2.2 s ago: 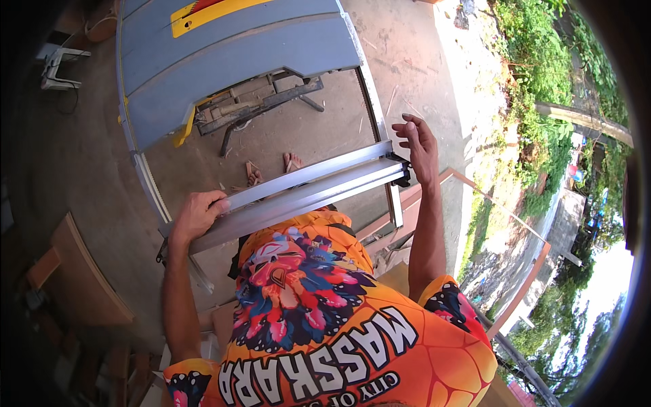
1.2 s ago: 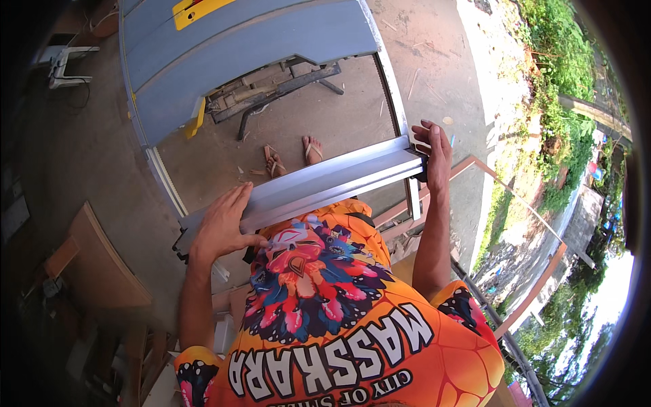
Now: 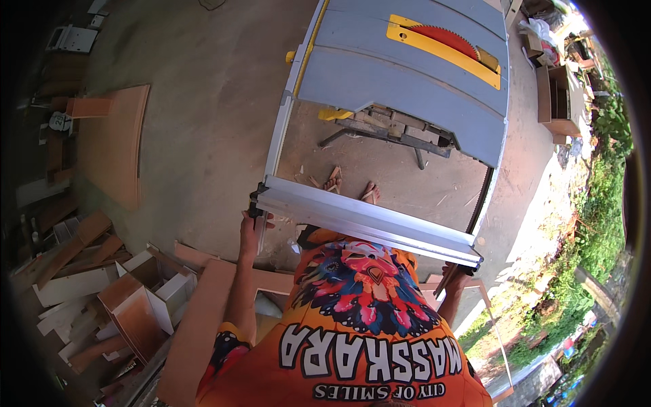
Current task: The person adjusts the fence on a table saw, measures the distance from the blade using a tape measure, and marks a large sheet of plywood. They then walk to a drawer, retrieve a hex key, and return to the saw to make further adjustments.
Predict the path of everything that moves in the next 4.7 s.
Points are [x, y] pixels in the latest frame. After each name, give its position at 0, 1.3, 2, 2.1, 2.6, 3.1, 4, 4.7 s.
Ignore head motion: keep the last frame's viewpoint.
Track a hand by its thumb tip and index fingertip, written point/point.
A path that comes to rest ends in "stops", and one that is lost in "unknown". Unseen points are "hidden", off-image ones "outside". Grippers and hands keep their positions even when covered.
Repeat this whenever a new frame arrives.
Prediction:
aluminium table saw fence: [366, 221] [412, 185] [424, 185] [420, 185] [391, 172] [397, 160] [436, 64] [361, 48]
left hand: [242, 214]/[262, 208] [380, 161]/[368, 160] [371, 186]/[381, 146] [352, 181]/[367, 144] [339, 172]/[357, 149] [350, 164]/[351, 147] [377, 65]/[379, 41] [236, 107]/[234, 100]
right hand: [467, 258]/[456, 255] [498, 239]/[495, 235] [500, 239]/[507, 234] [489, 228]/[512, 219] [456, 210]/[447, 167] [451, 197]/[463, 166] [466, 99]/[496, 74] [351, 38]/[378, 17]

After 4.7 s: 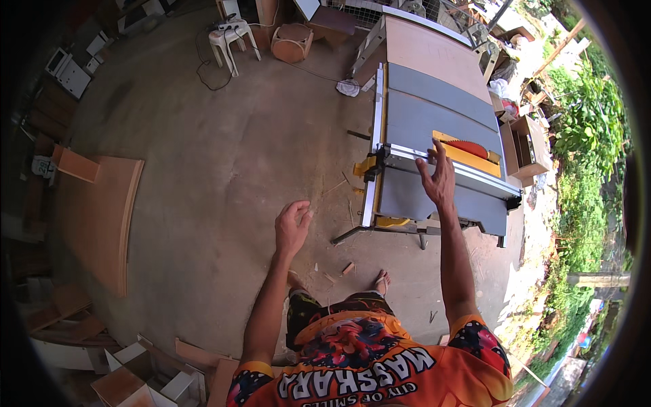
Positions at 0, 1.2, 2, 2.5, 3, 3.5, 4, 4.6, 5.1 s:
yellow and black tape measure: hidden hidden hidden outside outside outside outside [363, 33] [445, 97]
left hand: [309, 212]/[305, 204] [289, 127]/[289, 125] outside/[237, 1] outside outside unknown
right hand: [424, 159]/[442, 141] [409, 150]/[416, 163] [305, 59]/[308, 64] [311, 29]/[314, 31] [302, 24]/[306, 28] outside outside [362, 50]/[370, 59] [370, 140]/[369, 149]

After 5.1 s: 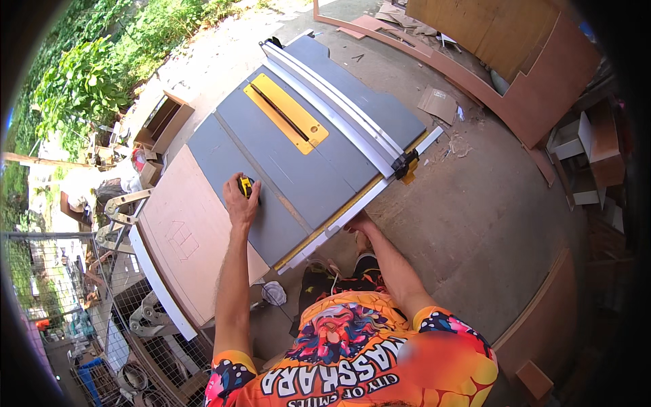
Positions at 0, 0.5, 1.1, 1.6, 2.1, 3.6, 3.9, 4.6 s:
yellow and black tape measure: [245, 186] [251, 169] [251, 169] [252, 167] [253, 166] [250, 170] [250, 171] [256, 167]
left hand: [257, 184]/[240, 175] [262, 170]/[245, 164] [265, 170]/[247, 162] [269, 168]/[251, 159] [270, 167]/[253, 158] [263, 168]/[247, 160] [262, 171]/[247, 162] [271, 167]/[256, 156]
right hand: [338, 217]/[341, 212] [351, 207]/[356, 206] [352, 225]/[357, 225] [354, 216]/[359, 217] [363, 205]/[367, 207] [346, 206]/[351, 207] [361, 201]/[360, 203] [351, 206]/[356, 209]

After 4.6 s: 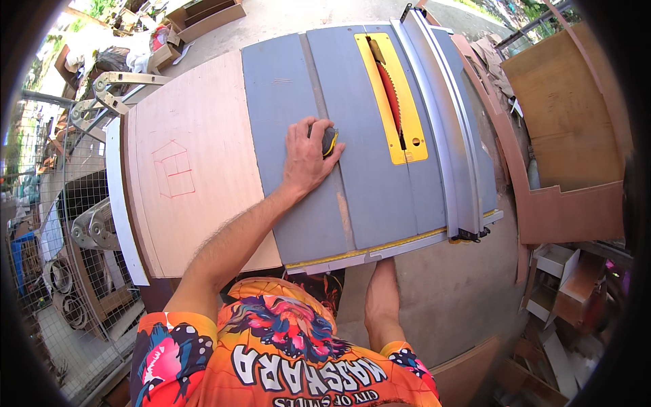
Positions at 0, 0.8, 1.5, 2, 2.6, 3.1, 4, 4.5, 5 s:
yellow and black tape measure: [327, 140] [326, 138] [364, 208] [297, 198] [290, 191] [309, 195] [316, 158] [314, 149] [318, 146]
left hand: [337, 146]/[328, 124] [338, 145]/[324, 122] [378, 218]/[373, 181] [318, 204]/[308, 190] [304, 194]/[300, 185] [323, 196]/[316, 187] [328, 161]/[322, 150] [324, 153]/[324, 140] [327, 150]/[328, 138]
right hand: [367, 212]/[369, 214] [378, 216]/[382, 217] [373, 209]/[381, 182] [409, 162]/[413, 141] [427, 218]/[434, 192] [413, 210]/[416, 188] [411, 234]/[410, 215] [433, 251]/[432, 246] [436, 238]/[436, 234]

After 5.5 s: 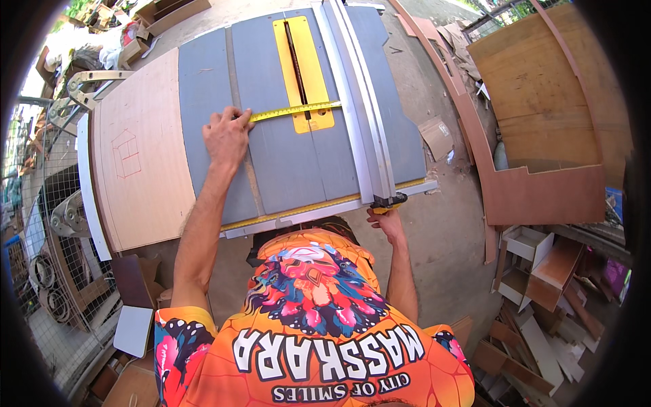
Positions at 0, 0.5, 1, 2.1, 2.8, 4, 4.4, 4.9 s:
yellow and black tape measure: [240, 121] [245, 124] [254, 147] [253, 121] [252, 125] [252, 120] stops
left hand: [250, 124]/[250, 113] [259, 128]/[255, 117] [260, 151]/[268, 135] [255, 125]/[271, 114] [257, 125]/[271, 117] [259, 122]/[270, 112] [261, 122]/[272, 112] [257, 125]/[266, 113]
right hand: [370, 215]/[370, 209] [370, 216]/[369, 209] [367, 216]/[370, 216] [377, 226]/[378, 220] [374, 229]/[373, 227] [370, 224]/[370, 224] [375, 221]/[374, 218] [403, 151]/[401, 145]

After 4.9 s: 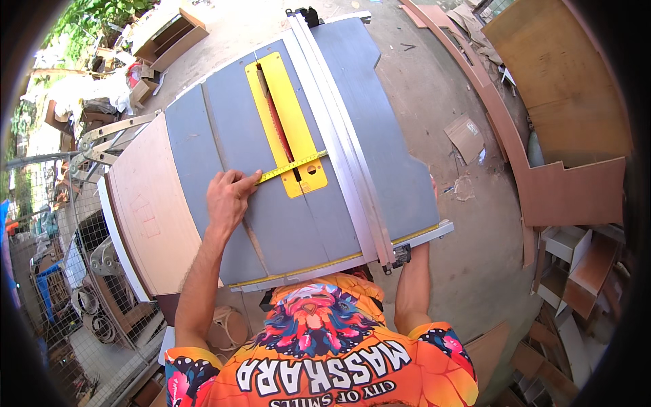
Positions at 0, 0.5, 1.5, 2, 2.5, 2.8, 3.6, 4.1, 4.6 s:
aluminium table saw fence: [344, 141] [344, 141] [351, 137] [352, 139] [356, 139] stops
right hand: [419, 178]/[418, 168] [423, 188]/[423, 179] [383, 259]/[390, 260] [384, 261]/[386, 261] [386, 263]/[386, 260] [386, 264]/[387, 261] [389, 261]/[395, 261] stops

